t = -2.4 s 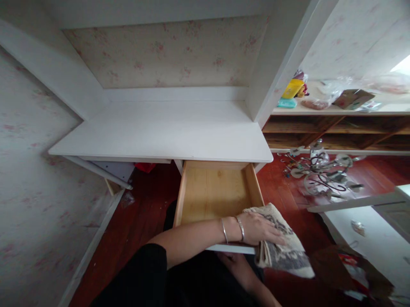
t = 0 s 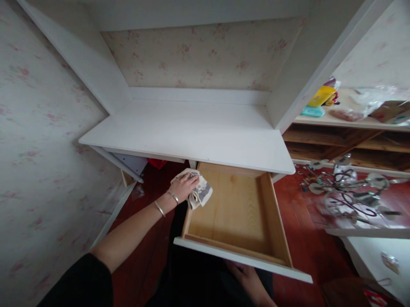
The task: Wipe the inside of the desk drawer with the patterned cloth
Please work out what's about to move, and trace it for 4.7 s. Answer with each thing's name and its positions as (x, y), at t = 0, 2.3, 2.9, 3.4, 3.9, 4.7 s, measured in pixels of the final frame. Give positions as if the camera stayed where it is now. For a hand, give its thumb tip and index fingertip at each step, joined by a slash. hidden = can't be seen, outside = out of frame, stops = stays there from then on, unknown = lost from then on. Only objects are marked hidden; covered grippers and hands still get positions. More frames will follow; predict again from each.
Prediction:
cream patterned cloth: (196, 188) (214, 199) (169, 210) (177, 232) (187, 222) (205, 169)
wooden drawer with white front: (234, 217) hidden (233, 186) (232, 176) (232, 169) (232, 169)
left hand: (192, 186)/(201, 182) (217, 212)/(230, 205) (164, 212)/(161, 200) (176, 235)/(173, 226) (184, 223)/(186, 216) (209, 165)/(207, 162)

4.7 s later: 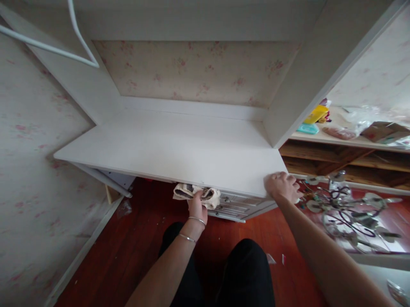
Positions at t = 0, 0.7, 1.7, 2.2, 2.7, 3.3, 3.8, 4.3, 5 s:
cream patterned cloth: (199, 195) (258, 208) (206, 205) (222, 203) (213, 203) (206, 203) (241, 205) (224, 208) (224, 200)
left hand: (204, 191)/(201, 187) (261, 201)/(257, 198) (210, 199)/(209, 201) (227, 198)/(222, 193) unknown

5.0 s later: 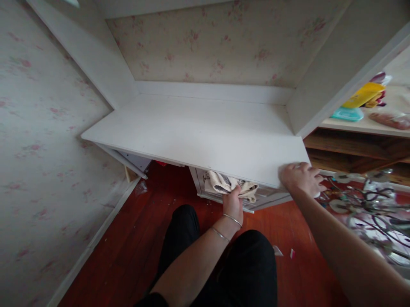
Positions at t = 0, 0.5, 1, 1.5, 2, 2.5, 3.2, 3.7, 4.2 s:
cream patterned cloth: (231, 186) (234, 188) (205, 181) (228, 187) (258, 200) (218, 191) (192, 176) (214, 143) (214, 139)
left hand: (241, 186)/(235, 179) (249, 187)/(241, 180) (214, 178)/(208, 174) (234, 184)/(230, 178) (263, 196)/(262, 194) (223, 188)/(222, 187) (197, 175)/(190, 166) (216, 158)/(221, 145) (212, 150)/(211, 138)

